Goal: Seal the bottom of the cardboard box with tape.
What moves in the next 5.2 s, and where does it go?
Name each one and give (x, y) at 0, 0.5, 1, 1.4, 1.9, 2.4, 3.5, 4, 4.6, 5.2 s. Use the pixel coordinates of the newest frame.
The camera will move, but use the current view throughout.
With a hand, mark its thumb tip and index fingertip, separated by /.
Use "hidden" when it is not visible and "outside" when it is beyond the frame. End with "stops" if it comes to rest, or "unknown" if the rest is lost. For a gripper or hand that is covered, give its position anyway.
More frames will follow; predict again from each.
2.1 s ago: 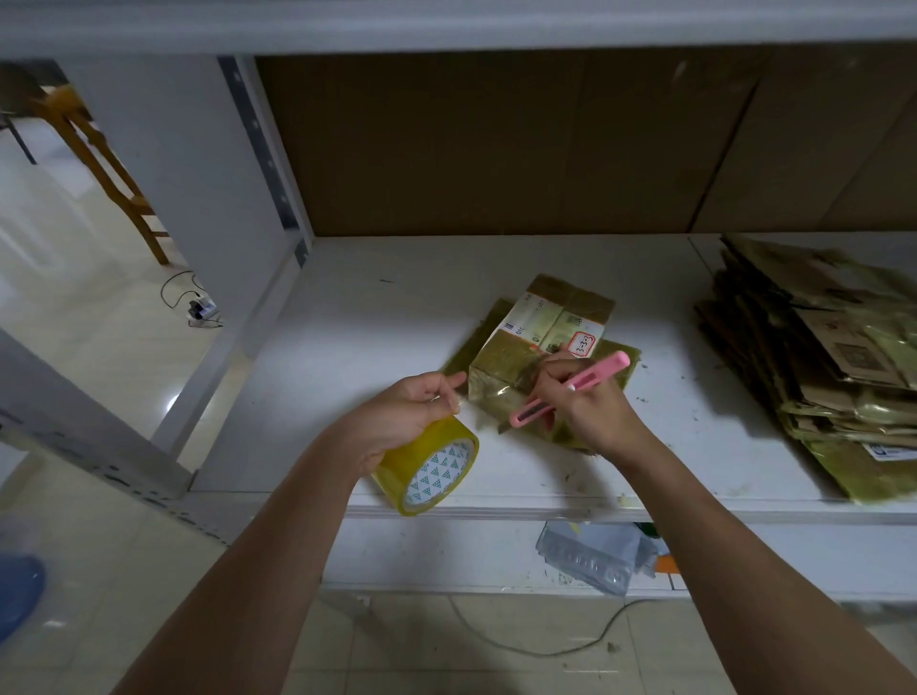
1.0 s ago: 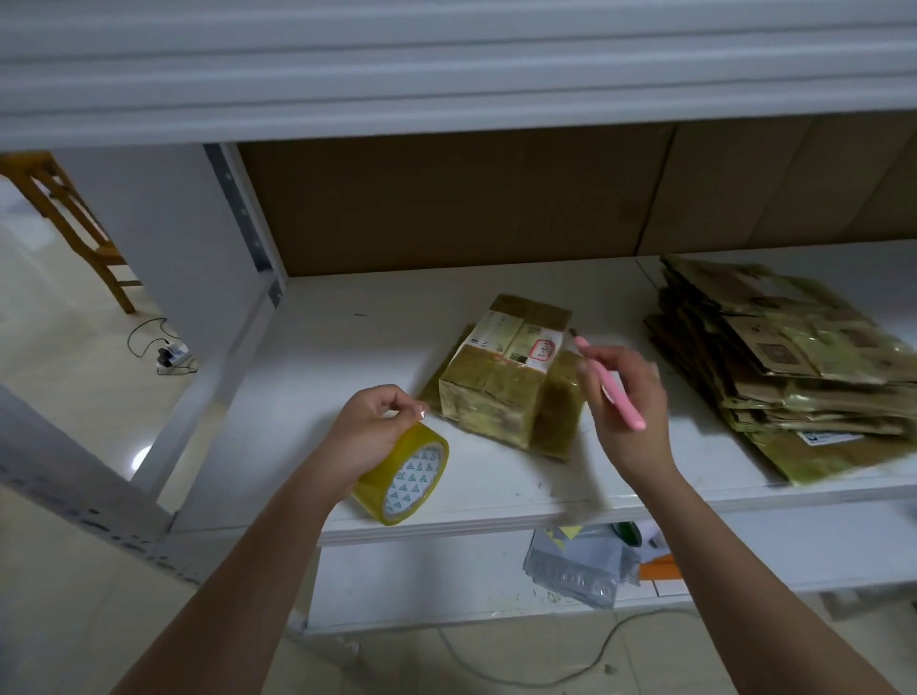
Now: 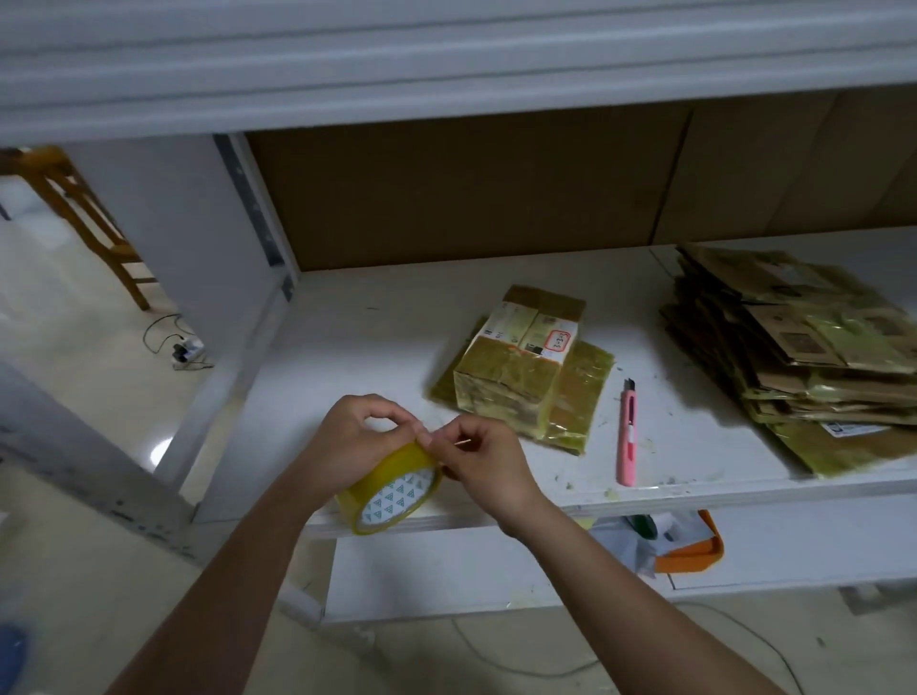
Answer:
yellow tape roll: (390, 490) (346, 451) (307, 453) (308, 458) (332, 439) stops
small cardboard box with white label: (521, 364) (521, 364) (521, 364) (521, 364) (514, 365) (502, 379) stops
left hand: (421, 423)/(424, 431) (320, 436)/(318, 465) (327, 411)/(305, 439) (333, 419)/(311, 382) (451, 427)/(499, 381) (457, 435)/(507, 399) (506, 411)/(511, 403) (506, 433)/(508, 409) (515, 439)/(505, 403) (499, 444)/(498, 401)
right hand: (417, 433)/(426, 452) (392, 419)/(389, 433) (372, 433)/(392, 403) (418, 436)/(405, 403) (555, 429)/(523, 386) (539, 399)/(519, 401) (514, 429)/(515, 406) (528, 439)/(518, 402) (509, 445)/(522, 403) (519, 444)/(522, 400)

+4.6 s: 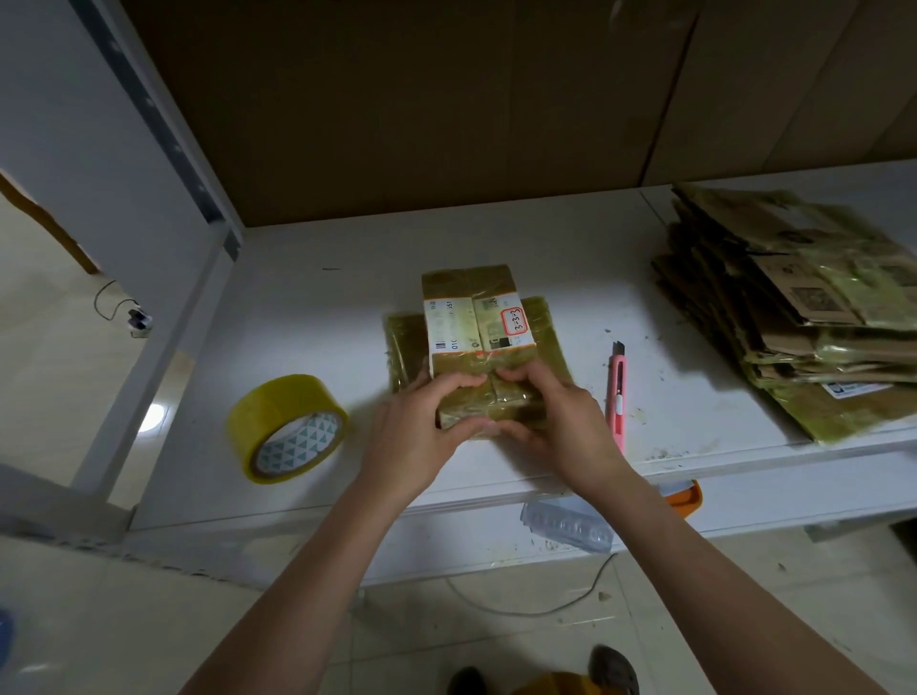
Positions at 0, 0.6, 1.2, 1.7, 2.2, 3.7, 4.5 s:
yellow tape roll: (287, 428) (287, 428) (287, 428) (281, 437) (273, 441) (257, 448) (179, 394)
left hand: (497, 421)/(485, 379) (478, 425)/(476, 377) (460, 413)/(484, 367) (288, 416)/(286, 390) (249, 434)/(249, 405) (228, 476)/(217, 419) (67, 449)/(91, 364)
right hand: (490, 425)/(504, 377) (501, 422)/(504, 374) (505, 396)/(497, 376) (392, 404)/(357, 404) (356, 420)/(331, 409) (324, 412)/(308, 427) (284, 341)/(264, 351)

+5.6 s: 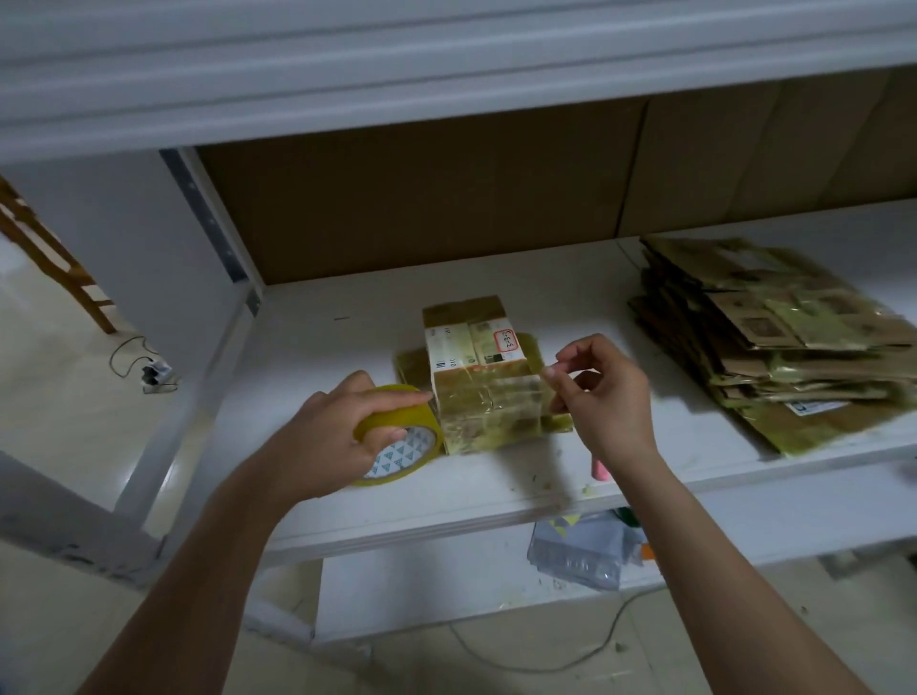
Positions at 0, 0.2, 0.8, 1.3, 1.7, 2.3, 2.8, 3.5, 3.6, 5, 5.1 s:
yellow tape roll: (394, 436) (394, 437) (402, 453) (401, 453) (403, 453) (402, 453) (405, 458) (374, 482) (373, 483) stops
pink utility knife: (600, 467) (600, 467) (600, 467) (600, 467) (600, 467) (600, 467) (600, 467) (600, 467) (600, 467) (481, 434) (493, 445)
small cardboard box with white label: (477, 374) (477, 374) (477, 374) (477, 374) (477, 374) (476, 374) (471, 370) (459, 371) stops
left hand: (405, 422)/(436, 392) (403, 424)/(437, 397) (414, 436)/(447, 402) (414, 440)/(446, 405) (414, 440)/(448, 406) (421, 444)/(447, 403) (436, 424)/(428, 408) (409, 414)/(405, 433) (413, 417)/(408, 431) (411, 428)/(408, 438) (407, 426)/(403, 436)
right hand: (552, 371)/(563, 364) (545, 372)/(554, 367) (538, 390)/(549, 388) (551, 403)/(555, 374) (510, 425)/(529, 380) (470, 420)/(474, 400) (473, 403)/(461, 391) (438, 406)/(463, 396) (436, 411)/(464, 394) (443, 414)/(443, 411) (447, 427)/(454, 430)

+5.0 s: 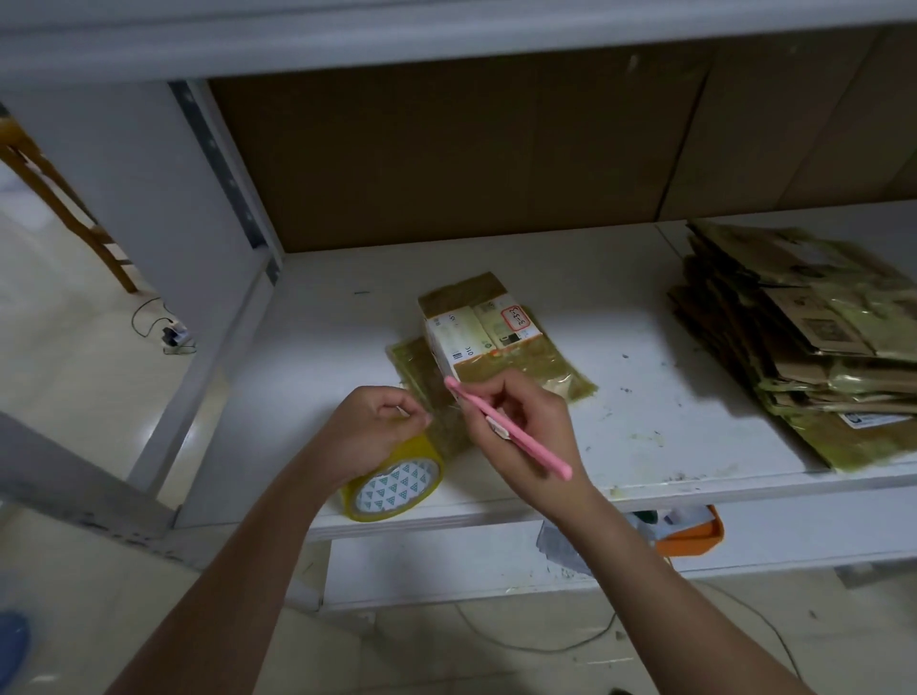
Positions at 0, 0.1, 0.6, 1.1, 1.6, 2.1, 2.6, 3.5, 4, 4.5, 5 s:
yellow tape roll: (393, 477) (391, 477) (390, 476) (381, 473) (379, 468) (379, 477) (370, 488) (285, 474) (306, 470) (308, 458) (308, 458)
pink utility knife: (507, 427) (518, 438) (524, 446) (535, 412) (534, 411) (598, 382) (618, 412) stops
small cardboard box with white label: (487, 354) (487, 354) (487, 354) (470, 357) (445, 362) (444, 359) (444, 359) (444, 359) (444, 359) (444, 359) (487, 363)
left hand: (431, 414)/(427, 424) (427, 412)/(423, 422) (425, 410)/(419, 423) (422, 413)/(418, 423) (402, 407)/(405, 415) (399, 409)/(402, 419) (398, 422)/(401, 435) (286, 484)/(291, 420) (328, 448)/(327, 397) (402, 409)/(418, 371) (438, 399)/(451, 386)
right hand: (468, 404)/(467, 401) (470, 416)/(478, 420) (474, 437)/(492, 446) (483, 406)/(494, 416) (479, 427)/(499, 432) (567, 363)/(560, 351) (527, 432)/(514, 427) (351, 438)/(378, 456) (360, 461)/(387, 429) (540, 346)/(551, 326) (546, 385)/(549, 399)

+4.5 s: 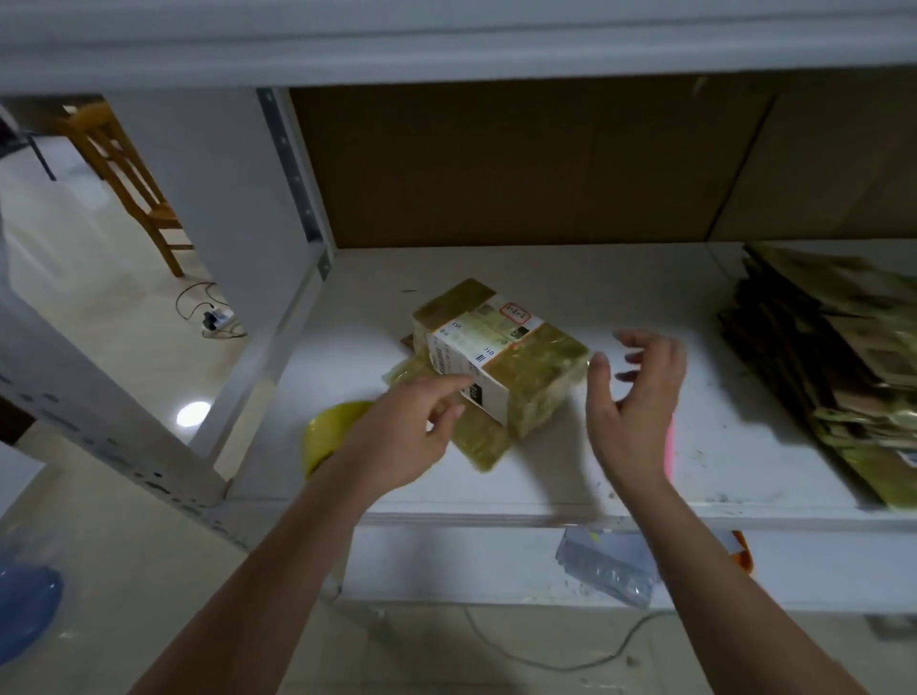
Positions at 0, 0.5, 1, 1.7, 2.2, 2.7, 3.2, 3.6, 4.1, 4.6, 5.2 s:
small cardboard box with white label: (496, 360) (540, 368) (551, 367) stops
left hand: (458, 404)/(475, 369) (490, 398)/(504, 387) (490, 393)/(506, 405) (498, 425)/(518, 366) (562, 423)/(557, 381) (541, 419)/(554, 382) (498, 431)/(541, 396) (519, 433)/(540, 395) (533, 437)/(537, 393) (535, 426)/(538, 391) (535, 430)/(537, 393)
right hand: (599, 355)/(612, 336) (600, 394)/(602, 408) (602, 398)/(605, 410) (592, 409)/(606, 410) (559, 418)/(589, 384) (585, 421)/(587, 389) (639, 435)/(590, 393) (614, 440)/(593, 392) (598, 433)/(593, 386) (589, 434)/(590, 387) (606, 434)/(593, 388)

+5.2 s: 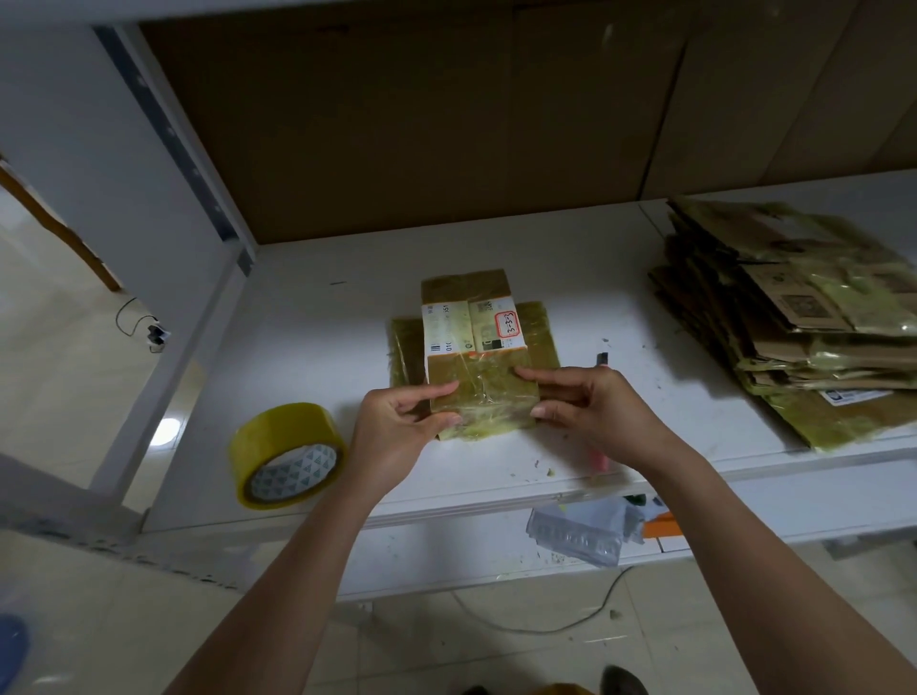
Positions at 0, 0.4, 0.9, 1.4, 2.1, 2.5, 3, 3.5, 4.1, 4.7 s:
yellow tape roll: (287, 454) (287, 454) (287, 454) (287, 454) (287, 454) (287, 454) (287, 454) (287, 454) (252, 471) (233, 475)
small cardboard box with white label: (474, 353) (475, 354) (470, 353) (469, 348) (494, 346) (493, 354) (498, 364) (501, 357) stops
left hand: (461, 418)/(458, 380) (460, 416)/(458, 380) (465, 407)/(462, 380) (417, 300)/(391, 266) (439, 337)/(399, 317) (470, 393)/(455, 344) (479, 399)/(468, 368) (414, 379)/(410, 344) (290, 445)/(284, 418) (261, 455)/(260, 417)
right hand: (533, 413)/(516, 367) (533, 400)/(517, 373) (490, 394)/(509, 374) (516, 359)/(548, 358) (534, 372)/(539, 326) (504, 405)/(510, 336) (538, 390)/(521, 347) (545, 381)/(518, 323) (341, 437)/(327, 416) (341, 441)/(329, 449)

